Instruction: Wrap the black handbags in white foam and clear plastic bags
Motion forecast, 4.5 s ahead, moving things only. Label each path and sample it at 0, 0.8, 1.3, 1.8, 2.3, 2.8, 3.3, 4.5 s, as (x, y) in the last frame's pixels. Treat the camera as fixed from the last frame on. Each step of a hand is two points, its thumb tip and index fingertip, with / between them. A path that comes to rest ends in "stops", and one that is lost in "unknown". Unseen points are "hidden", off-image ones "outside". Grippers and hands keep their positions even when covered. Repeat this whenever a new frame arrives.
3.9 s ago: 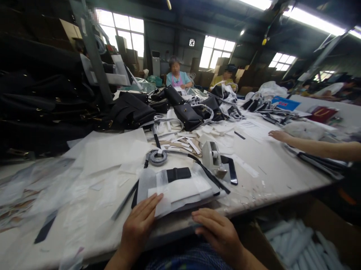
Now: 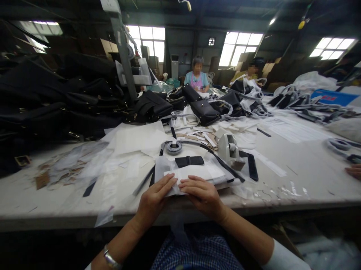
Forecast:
clear plastic strip: (178, 197) (175, 198) (176, 200) (171, 191) (172, 189) (171, 188) (172, 175) (175, 173)
left hand: (166, 191)/(176, 180) (164, 191)/(174, 177) (167, 191)/(176, 181) (168, 197)/(174, 177) (167, 189)/(175, 177) (165, 185)/(172, 175) (165, 193)/(173, 181) (174, 165)/(177, 160)
right hand: (186, 192)/(180, 193) (185, 218)/(177, 214) (187, 200)/(182, 195) (175, 189)/(174, 184) (178, 190)/(176, 181) (177, 185)/(171, 180) (180, 193)/(173, 188) (179, 189)/(175, 189)

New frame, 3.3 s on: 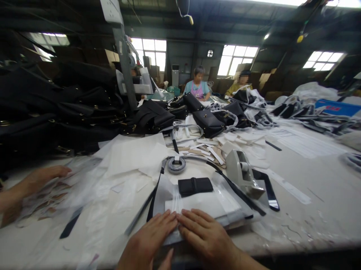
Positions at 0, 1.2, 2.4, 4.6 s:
clear plastic strip: (177, 210) (181, 202) (176, 228) (172, 203)
left hand: (168, 241)/(179, 221) (177, 192)/(181, 185) (167, 246)/(179, 234) (175, 229)/(178, 218)
right hand: (187, 240)/(178, 230) (186, 232)/(180, 230) outside/(173, 263) (180, 202)/(181, 202)

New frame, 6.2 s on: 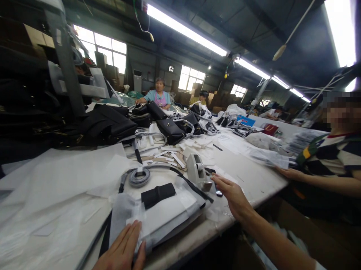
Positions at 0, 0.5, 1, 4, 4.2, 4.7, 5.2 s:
piece of clear tape: hidden (211, 192) (204, 208) (128, 204) stops
right hand: (213, 178)/(210, 179) (211, 190)/(210, 197) (212, 215)/(208, 214) (137, 205)/(140, 193) (135, 193)/(138, 187) (136, 214)/(138, 202) (133, 201)/(134, 198)

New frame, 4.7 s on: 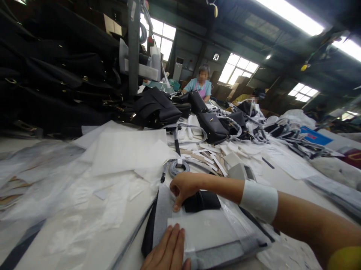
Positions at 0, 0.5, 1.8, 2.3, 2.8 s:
black handbag wrapped in white foam: (202, 224) (202, 224) (200, 220) (185, 214) (175, 208)
left hand: (181, 256)/(182, 232) (184, 259)/(185, 232) (156, 253)/(137, 220) unknown
right hand: (176, 213)/(176, 198) (173, 197)/(174, 194) (244, 173)/(236, 160) (231, 185)/(227, 170) (217, 210)/(203, 188)

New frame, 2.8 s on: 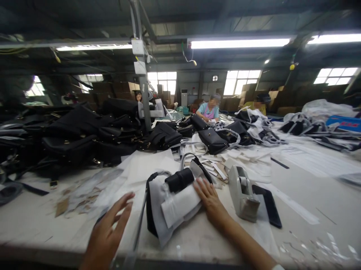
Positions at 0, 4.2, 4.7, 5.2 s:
brown cardboard hang tag: hidden (56, 185) (94, 173) (138, 179)
small white tag with string: hidden (71, 179) (108, 163) (145, 183)
left hand: (136, 201)/(135, 191) (55, 150)/(56, 148) (96, 132)/(99, 133) (133, 154)/(131, 152)
right hand: (211, 202)/(194, 183) (126, 220)/(126, 222) (126, 173)/(126, 159) (141, 165)/(141, 168)

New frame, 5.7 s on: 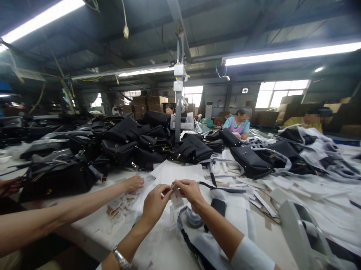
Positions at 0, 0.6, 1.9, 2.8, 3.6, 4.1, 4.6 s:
brown cardboard hang tag: (175, 197) (168, 204) (175, 191) hidden (145, 207) stops
small white tag with string: (178, 195) (162, 197) (162, 201) (184, 194) (191, 218) (185, 224) (187, 237)
left hand: (174, 190)/(173, 191) (166, 185)/(166, 190) (168, 180)/(169, 186) (185, 192)/(184, 189) (186, 242)/(185, 234) (190, 230)/(188, 228) (191, 247)/(189, 255)
right hand: (174, 180)/(172, 184) (162, 182)/(161, 188) (175, 164)/(173, 168) (179, 192)/(182, 200) (197, 222)/(197, 225) (191, 229)/(189, 230) (200, 238)/(195, 239)

